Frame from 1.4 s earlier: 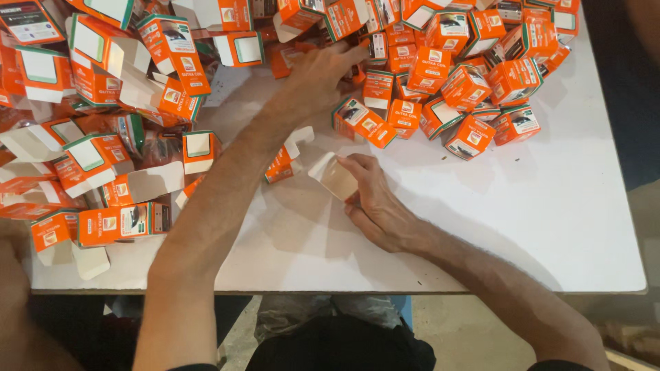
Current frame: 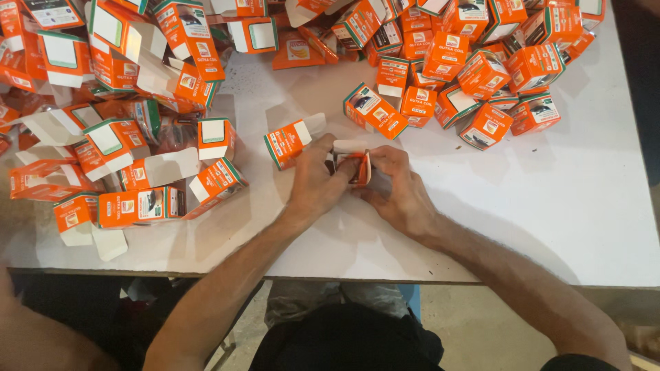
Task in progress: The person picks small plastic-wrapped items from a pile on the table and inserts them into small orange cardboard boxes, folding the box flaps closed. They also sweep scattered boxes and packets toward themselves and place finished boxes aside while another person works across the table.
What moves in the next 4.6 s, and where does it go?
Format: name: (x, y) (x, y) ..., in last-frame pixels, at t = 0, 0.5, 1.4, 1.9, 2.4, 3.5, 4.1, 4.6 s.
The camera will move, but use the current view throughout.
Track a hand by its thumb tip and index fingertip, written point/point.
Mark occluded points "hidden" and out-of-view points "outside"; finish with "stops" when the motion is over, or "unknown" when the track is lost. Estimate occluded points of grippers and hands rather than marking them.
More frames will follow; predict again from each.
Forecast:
small orange cardboard box: (352, 167) (349, 168) (349, 169) (358, 170) (352, 171) (411, 53) stops
small orange cardboard box: (290, 142) (290, 142) (290, 142) (290, 142) (290, 142) (340, 174) (352, 179) (355, 178)
left hand: (353, 161)/(349, 156) (335, 153)/(340, 163) (348, 183)/(348, 173) (344, 200)/(355, 186) (329, 203)/(341, 182) (215, 125)/(200, 115) (344, 198)/(353, 183) (350, 174)/(342, 160)
right hand: (357, 194)/(374, 152) (362, 193)/(355, 163) (361, 190)/(377, 164) (364, 185)/(372, 162) (357, 194)/(349, 172) (345, 195)/(353, 147) (357, 200)/(359, 160) (352, 201)/(357, 158)

